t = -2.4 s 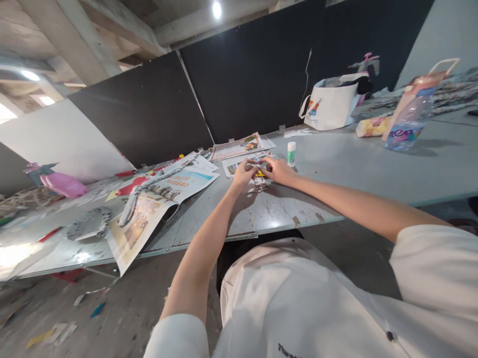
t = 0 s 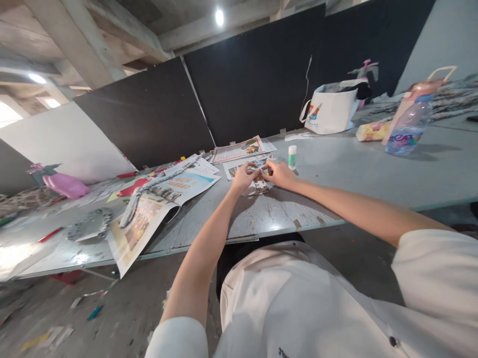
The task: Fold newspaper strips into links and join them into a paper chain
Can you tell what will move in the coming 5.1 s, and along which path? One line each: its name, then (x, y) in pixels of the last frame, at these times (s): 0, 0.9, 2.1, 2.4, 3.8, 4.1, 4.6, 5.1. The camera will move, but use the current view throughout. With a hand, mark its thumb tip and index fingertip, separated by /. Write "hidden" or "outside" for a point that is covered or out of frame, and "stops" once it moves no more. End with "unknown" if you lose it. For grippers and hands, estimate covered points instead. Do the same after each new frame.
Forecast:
folded newspaper link: (259, 169) (260, 168) (256, 168) (235, 167) stops
left hand: (263, 170)/(257, 169) (263, 169)/(258, 169) (256, 168)/(254, 167) (239, 166)/(239, 165) stops
right hand: (258, 173)/(264, 172) (258, 173)/(261, 172) (258, 174)/(260, 173) (257, 194)/(258, 189) (257, 184)/(263, 189) (258, 185)/(264, 187) (256, 188)/(266, 187) (259, 184)/(263, 186)

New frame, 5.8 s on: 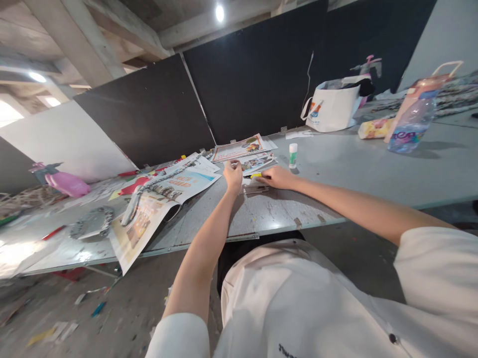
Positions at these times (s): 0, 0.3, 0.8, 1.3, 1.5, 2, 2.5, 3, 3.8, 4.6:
newspaper strip: (253, 182) (253, 179) (254, 171) (256, 166) (257, 166) (256, 167) (256, 171) (259, 167) (261, 153) (259, 162)
left hand: (239, 164)/(239, 162) (239, 164)/(239, 162) (239, 164)/(240, 162) (238, 164)/(239, 162) (239, 164)/(239, 162) (238, 165)/(237, 163) (243, 177)/(238, 173) (247, 178)/(243, 174) (253, 173)/(245, 164) (267, 185)/(267, 191)
right hand: (255, 180)/(269, 183) (258, 177)/(267, 182) (260, 166)/(266, 171) (267, 155)/(268, 161) (268, 154)/(268, 160) (265, 157)/(266, 162) (263, 161)/(266, 167) (271, 159)/(269, 152) (270, 163)/(268, 159) (265, 176)/(260, 169)

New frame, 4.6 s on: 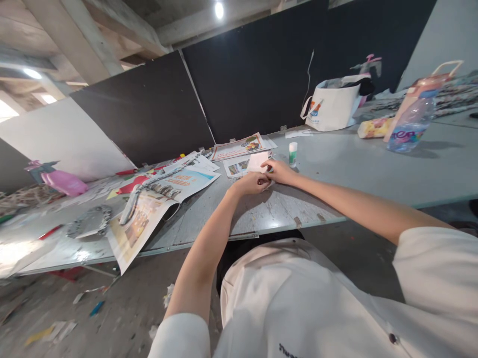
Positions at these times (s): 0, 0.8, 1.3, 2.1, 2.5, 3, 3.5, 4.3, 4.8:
left hand: (266, 184)/(267, 190) (270, 192)/(273, 176) (264, 185)/(253, 173) (260, 181)/(254, 163) (247, 163)/(243, 156) (254, 160)/(250, 159) (252, 157)/(248, 163) (263, 170)/(259, 166) unknown
right hand: (264, 175)/(260, 168) (265, 172)/(264, 165) (264, 170)/(265, 162) (261, 167)/(259, 167) (263, 162)/(261, 165) (263, 160)/(266, 148) (264, 156)/(266, 159) (267, 159)/(264, 160) (265, 156)/(268, 169)

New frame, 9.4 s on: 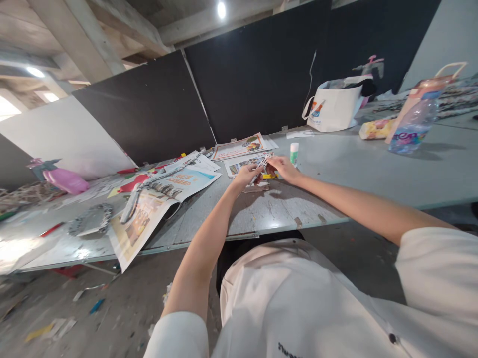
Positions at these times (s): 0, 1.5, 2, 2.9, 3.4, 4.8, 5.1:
left hand: (267, 165)/(263, 175) (266, 168)/(263, 179) (257, 159)/(258, 165) (264, 162)/(263, 170) (269, 167)/(267, 175) (268, 170)/(265, 176) (267, 165)/(266, 174)
right hand: (266, 157)/(271, 172) (270, 149)/(273, 159) (271, 151)/(272, 158) (268, 162)/(266, 164) (265, 165)/(263, 166) (265, 157)/(263, 168) (264, 159)/(266, 172)

